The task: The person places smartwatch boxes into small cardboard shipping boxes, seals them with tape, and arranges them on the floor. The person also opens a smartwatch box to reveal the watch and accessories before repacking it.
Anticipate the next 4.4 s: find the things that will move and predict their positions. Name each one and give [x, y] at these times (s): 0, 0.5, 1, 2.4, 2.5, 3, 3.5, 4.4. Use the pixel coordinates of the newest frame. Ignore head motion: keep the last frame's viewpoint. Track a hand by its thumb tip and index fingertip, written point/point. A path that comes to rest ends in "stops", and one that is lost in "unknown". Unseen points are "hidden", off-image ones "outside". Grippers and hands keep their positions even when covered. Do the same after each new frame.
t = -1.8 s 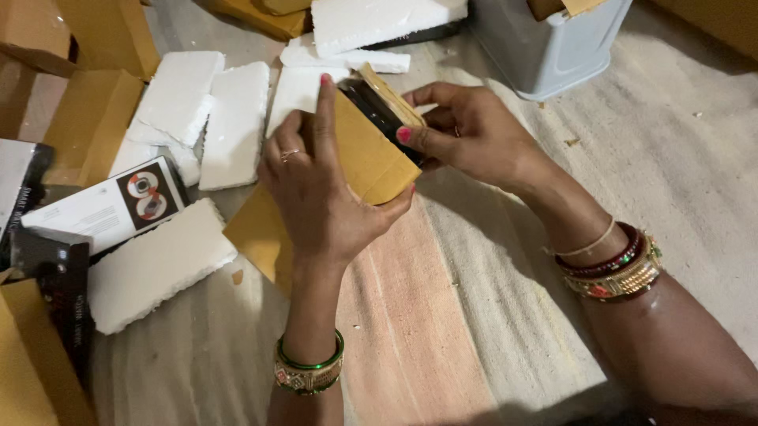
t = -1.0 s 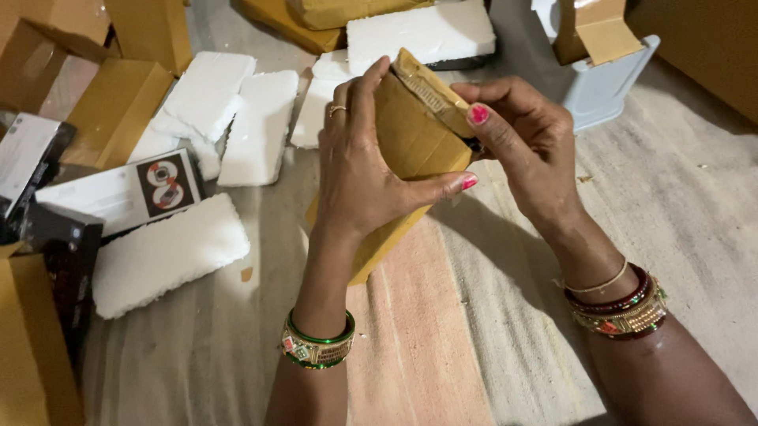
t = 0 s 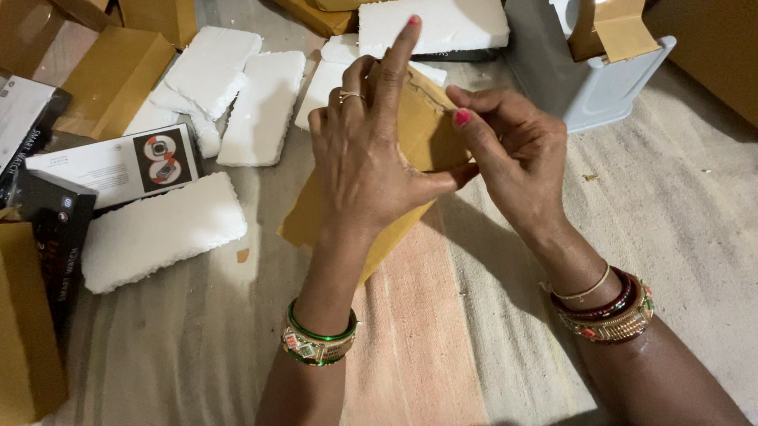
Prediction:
small brown cardboard shipping box: [385, 175] [363, 199] [372, 196] [393, 198] [389, 195] [384, 195] [352, 219] [338, 229]
piece of brown tape: hidden hidden hidden [632, 98] [621, 102] [552, 80] [477, 93] [462, 145]
left hand: [462, 172]/[404, 38] [440, 204]/[422, 118] [559, 133]/[579, 4] [443, 140]/[416, 82] [425, 151]/[412, 90] [418, 164]/[416, 100] [408, 182]/[408, 105] [400, 182]/[379, 137]
right hand: [462, 113]/[455, 110] [455, 136]/[455, 126] [651, 16]/[666, 40] [639, 117]/[646, 104] [628, 119]/[623, 107] [550, 101]/[552, 91] [452, 151]/[484, 99] [474, 154]/[462, 158]

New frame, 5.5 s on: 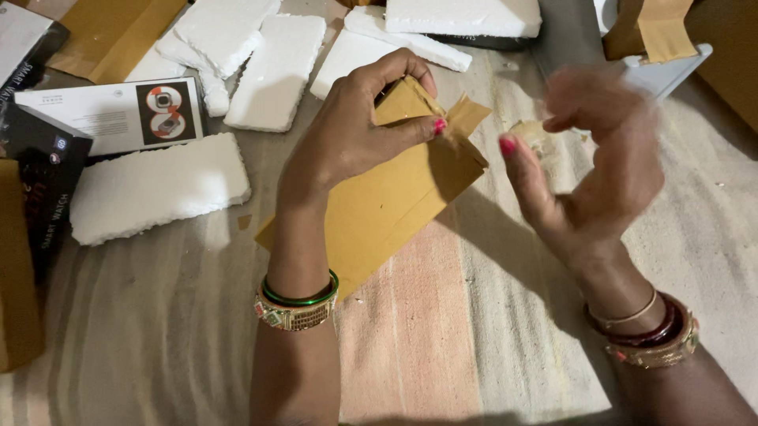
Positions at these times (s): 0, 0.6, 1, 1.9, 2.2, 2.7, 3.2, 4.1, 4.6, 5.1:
small brown cardboard shipping box: [379, 195] [379, 198] [386, 201] [416, 155] [409, 156] [413, 153] [429, 165] [431, 213] [520, 185] [648, 144]
piece of brown tape: [462, 123] [460, 143] hidden hidden hidden hidden hidden hidden hidden hidden
left hand: [440, 126]/[426, 98] [442, 147]/[441, 99] [410, 195]/[398, 154] [410, 146]/[409, 122] [355, 100]/[355, 102] [337, 99]/[336, 105] [326, 85]/[329, 96] [328, 98]/[336, 105] [322, 105]/[325, 101] [288, 99]/[284, 94]
right hand: [506, 134]/[545, 93] [473, 153]/[462, 106] [465, 156]/[449, 133] [417, 189]/[417, 133] [464, 143]/[479, 100] [462, 150]/[494, 93] [482, 145]/[481, 101] [464, 272]/[426, 168] unknown

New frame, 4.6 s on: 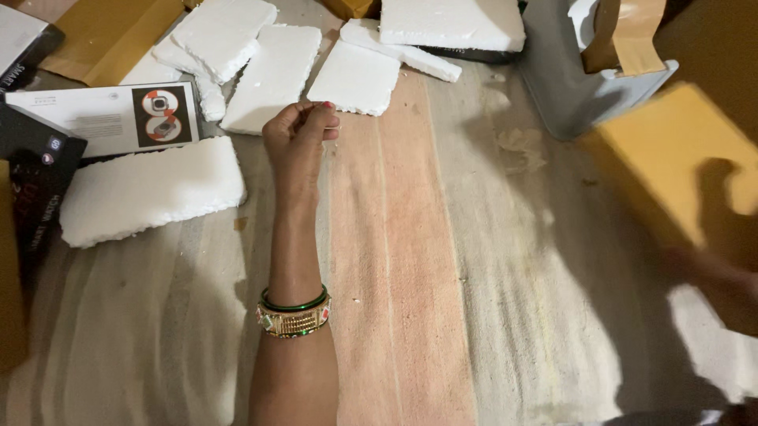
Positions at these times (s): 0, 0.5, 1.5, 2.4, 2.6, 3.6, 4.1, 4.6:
small brown cardboard shipping box: [515, 189] [633, 152] hidden [625, 140] stops
black Ultra smartwatch box lid: [40, 178] [40, 178] [51, 169] [420, 118] [435, 113] [465, 92] [493, 80] [507, 99]
white smartwatch box tray: hidden hidden hidden hidden hidden [414, 144] [369, 155] [376, 133]
white charging cable: hidden hidden hidden hidden hidden [418, 164] [385, 170] [434, 154]
smartwatch body: hidden hidden hidden hidden hidden [370, 90] [323, 93] [431, 104]
white instruction leaflet: hidden hidden hidden hidden hidden [433, 126] [426, 146] [419, 166]
left hand: [328, 109]/[331, 106] [295, 103]/[290, 98] [80, 179]/[102, 165] [369, 104]/[398, 110] [403, 119]/[400, 96] [368, 117]/[396, 115] [331, 93]/[340, 81] [391, 110]/[327, 86]

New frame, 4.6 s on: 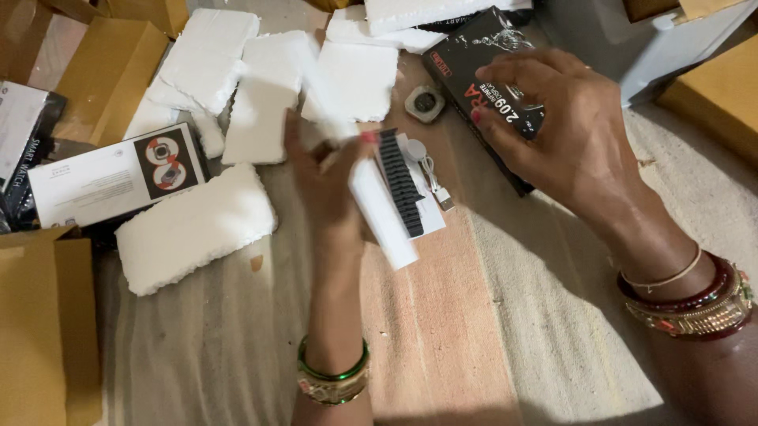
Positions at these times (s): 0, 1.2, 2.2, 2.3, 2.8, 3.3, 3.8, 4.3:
black Ultra smartwatch box lid: [509, 95] [494, 111] stops
white smartwatch box tray: [355, 160] [361, 165] [371, 169] [370, 170] [265, 170] [345, 169] [278, 173] [309, 170]
black watch strap: [400, 183] [396, 152] [410, 163] [405, 160] [301, 153] [373, 151] [315, 154] [347, 161]
white charging cable: [429, 173] hidden hidden hidden [422, 159] [379, 154] [316, 187] [346, 194]
smartwatch body: [424, 103] [424, 103] [424, 103] [424, 103] [424, 103] [424, 103] [410, 112] [417, 136]
left hand: [363, 136]/[292, 111] [314, 172]/[322, 101] [317, 172]/[339, 101] [313, 170]/[339, 98] [190, 181]/[206, 116] [280, 163]/[307, 109] [190, 183]/[220, 120] [217, 171]/[253, 112]
right hand: [485, 119]/[489, 84] [440, 154]/[428, 147] [427, 155]/[435, 159] [419, 168]/[431, 150] [440, 182]/[448, 176] [413, 186]/[416, 171] [426, 140]/[414, 112] [417, 140]/[405, 105]

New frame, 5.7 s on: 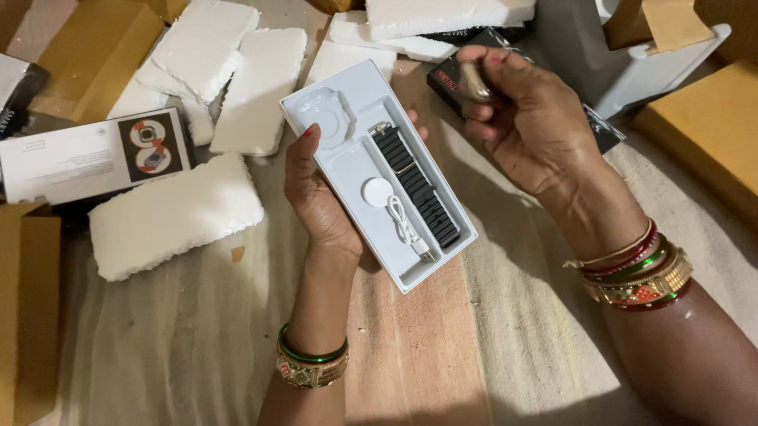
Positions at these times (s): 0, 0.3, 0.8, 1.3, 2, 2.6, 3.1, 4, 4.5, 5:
black Ultra smartwatch box lid: [527, 101] [527, 101] [527, 101] [527, 101] [527, 101] [527, 101] [508, 110] [393, 140] [363, 164] [362, 173]
white smartwatch box tray: [379, 175] [386, 178] [431, 201] [426, 206] [295, 164] [367, 174] [292, 159] [374, 178] [345, 185] hidden
black watch strap: [415, 186] [421, 188] [466, 229] [458, 230] [332, 156] [393, 160] hidden hidden hidden hidden
white charging cable: [399, 218] [405, 217] [438, 241] [428, 241] [323, 188] [394, 199] [324, 180] [405, 194] hidden hidden
smartwatch body: [474, 80] [448, 100] [391, 136] [382, 134] [218, 136] [307, 135] [213, 146] [317, 135] hidden hidden
white instruction leaflet: hidden hidden hidden hidden [396, 185] [365, 145] [318, 144] hidden hidden hidden
left hand: [309, 134]/[371, 89] [322, 133]/[359, 108] [355, 131]/[406, 120] [351, 127]/[404, 116] [173, 145]/[236, 100] [274, 141]/[334, 107] [180, 157]/[239, 97] [278, 148]/[329, 107] [287, 144]/[332, 109] [324, 125]/[344, 120]
right hand: [495, 53]/[467, 59] [453, 87]/[453, 65] [407, 129]/[413, 108] [405, 143]/[398, 113] [399, 214]/[415, 182] [417, 163]/[411, 149] [470, 126]/[498, 49] [409, 178]/[426, 101] [378, 222]/[386, 125] [374, 231]/[385, 133]

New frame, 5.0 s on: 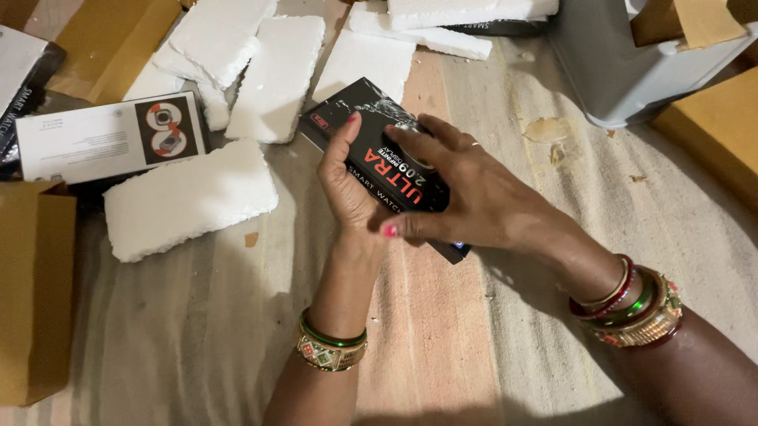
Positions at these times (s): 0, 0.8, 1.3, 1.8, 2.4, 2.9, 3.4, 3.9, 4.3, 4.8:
black Ultra smartwatch box lid: [388, 166] [432, 151] [429, 144] [540, 44] [595, 28] [533, 36] [536, 40] [537, 24] [485, 41] [440, 51]
small brown cardboard shipping box: [112, 45] [112, 45] [141, 14] hidden [407, 119] [391, 106] [431, 113] [434, 87] [396, 89] [370, 104]
white foam slab: [189, 200] [189, 200] [189, 200] [189, 200] [189, 200] [189, 200] [241, 251] [210, 256] stops
left hand: [343, 115]/[363, 110] [174, 52]/[125, 78] [111, 52]/[111, 52] [313, 70]/[339, 73] [458, 175]/[471, 94] [419, 107]/[383, 59] [430, 159]/[389, 61] [448, 158]/[408, 29] [459, 158]/[407, 22] [457, 150]/[389, 10]
right hand: [393, 226]/[406, 124] [444, 139]/[446, 144] [447, 136]/[443, 138] [569, 26]/[550, 26] outside [557, 47]/[584, 11] [521, 68]/[576, 27] [508, 74]/outside [560, 22]/outside [477, 88]/[476, 86]

